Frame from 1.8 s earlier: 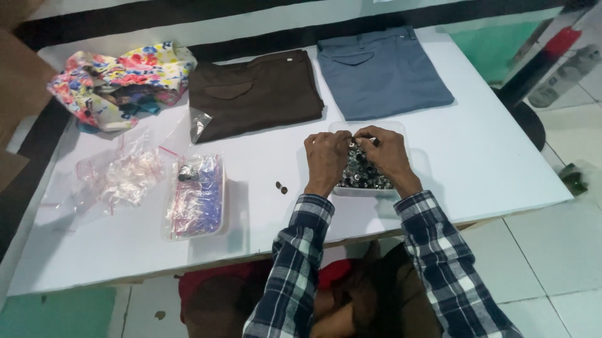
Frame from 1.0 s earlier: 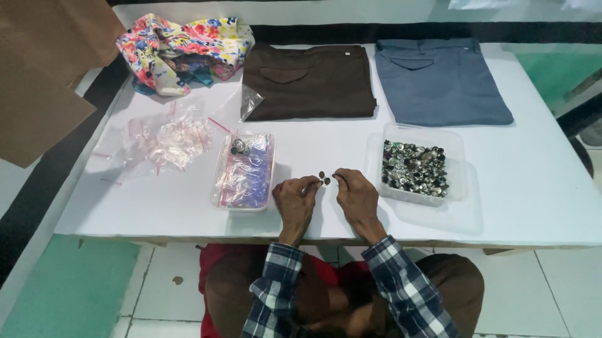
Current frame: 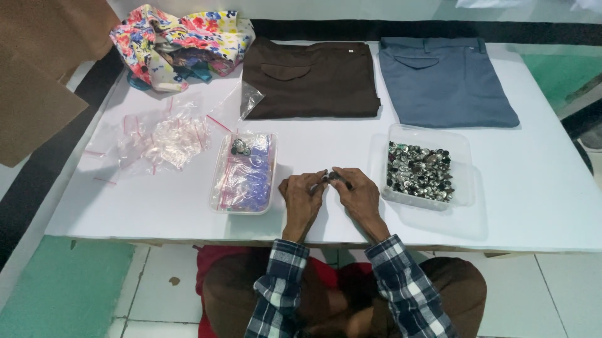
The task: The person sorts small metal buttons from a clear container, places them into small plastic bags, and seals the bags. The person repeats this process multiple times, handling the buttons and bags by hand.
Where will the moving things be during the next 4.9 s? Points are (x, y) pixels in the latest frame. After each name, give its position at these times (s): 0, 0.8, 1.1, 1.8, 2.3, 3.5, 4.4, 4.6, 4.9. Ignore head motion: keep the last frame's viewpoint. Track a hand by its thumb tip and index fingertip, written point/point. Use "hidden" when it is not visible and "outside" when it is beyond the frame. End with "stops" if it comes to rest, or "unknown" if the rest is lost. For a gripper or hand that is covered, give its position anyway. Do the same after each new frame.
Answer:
dark metal button: hidden hidden hidden hidden hidden hidden (419, 154) (385, 174) (330, 195)
dark metal button: hidden hidden hidden hidden hidden hidden (425, 151) (393, 169) (339, 193)
left hand: (325, 182)/(324, 175) (325, 184)/(323, 174) (339, 182)/(336, 171) (407, 166)/(420, 157) (414, 166)/(420, 156) (405, 164)/(411, 160) (416, 162)/(417, 157) (382, 176)/(383, 173) (327, 197)/(328, 194)
right hand: (334, 181)/(335, 170) (334, 180)/(335, 170) (347, 185)/(344, 171) (423, 164)/(419, 162) (427, 161)/(418, 159) (416, 163)/(415, 163) (427, 155)/(424, 149) (397, 170)/(396, 168) (342, 193)/(342, 189)

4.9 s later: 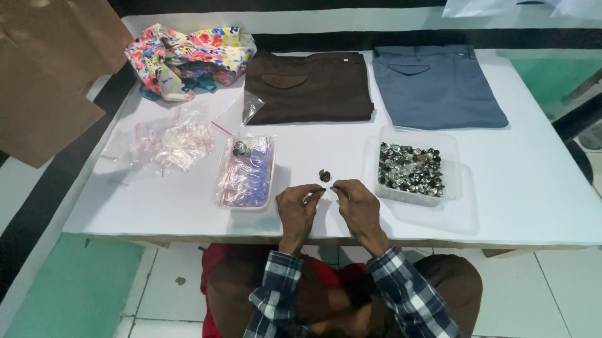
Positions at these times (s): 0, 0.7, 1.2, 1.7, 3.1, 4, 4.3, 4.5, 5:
dark metal button: (324, 190) (320, 177) (321, 176) hidden hidden hidden hidden hidden hidden
dark metal button: (332, 189) (329, 176) (328, 177) hidden hidden hidden hidden hidden hidden
left hand: (320, 192)/(321, 189) (317, 180)/(313, 173) (320, 180)/(315, 170) (327, 181)/(318, 167) (400, 170)/(404, 173) (411, 164)/(411, 157) (408, 165)/(413, 163) (406, 166)/(412, 164) (404, 167)/(409, 166)
right hand: (336, 188)/(335, 185) (332, 177)/(335, 172) (333, 178)/(334, 173) (338, 182)/(339, 169) (426, 169)/(421, 165) (418, 159)/(413, 153) (425, 158)/(417, 155) (418, 166)/(415, 159) (429, 155)/(421, 150)

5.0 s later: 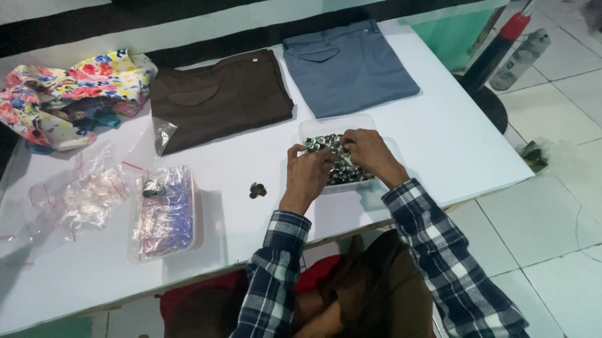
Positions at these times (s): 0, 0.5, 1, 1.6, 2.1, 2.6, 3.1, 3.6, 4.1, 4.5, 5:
dark metal button: hidden hidden hidden hidden hidden hidden (307, 170) (256, 203) (252, 200) (253, 199) hidden
dark metal button: hidden hidden hidden hidden hidden hidden (319, 144) (260, 200) (261, 198) (261, 199) hidden
left hand: (329, 166)/(333, 164) (328, 165)/(333, 162) (328, 164)/(333, 162) (330, 164)/(332, 162) (330, 163)/(333, 161) (328, 162)/(333, 160) (308, 175)/(303, 171) (257, 207)/(255, 203) (255, 206)/(246, 200) stops
right hand: (350, 147)/(343, 143) (348, 144)/(340, 140) (345, 140)/(340, 144) (348, 150)/(345, 149) (346, 153)/(340, 152) (341, 143)/(339, 138) (324, 145)/(319, 138) (263, 202)/(261, 199) (265, 201)/(265, 195) stops

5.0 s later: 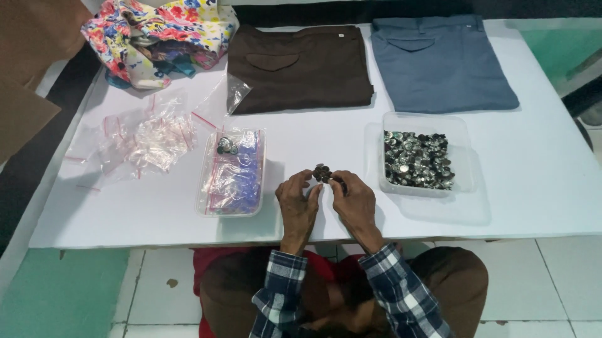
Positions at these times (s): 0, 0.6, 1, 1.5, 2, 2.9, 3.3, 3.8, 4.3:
dark metal button: hidden hidden hidden hidden hidden (418, 137) (422, 140) (315, 190) (318, 187)
dark metal button: hidden hidden hidden hidden hidden (426, 137) (429, 139) (334, 194) (330, 190)
left hand: (321, 187)/(313, 174) (396, 156)/(411, 151) (396, 149)/(400, 154) (399, 149)/(408, 149) (405, 153)/(420, 141) (414, 145)/(418, 136) (424, 146)/(425, 141) (313, 193)/(313, 195) (318, 193)/(319, 192)
right hand: (330, 181)/(332, 176) (430, 157)/(421, 149) (422, 154)/(420, 150) (436, 136)/(426, 132) (425, 143)/(420, 140) (428, 143)/(420, 133) (429, 144)/(427, 134) (338, 197)/(335, 192) (334, 195)/(333, 186)

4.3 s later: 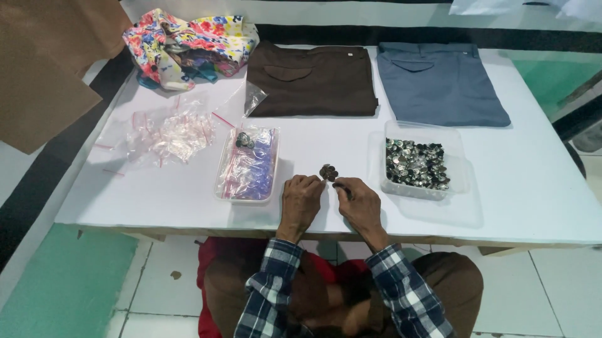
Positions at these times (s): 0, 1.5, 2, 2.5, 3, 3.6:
left hand: (323, 187)/(324, 187) (326, 185)/(320, 182) (325, 185)/(320, 182) (386, 172)/(386, 165) (399, 155)/(401, 156) (408, 149)/(409, 152)
right hand: (338, 190)/(337, 182) (336, 184)/(339, 172) (336, 184)/(338, 172) (407, 164)/(410, 159) (424, 157)/(418, 158) (427, 158)/(421, 161)

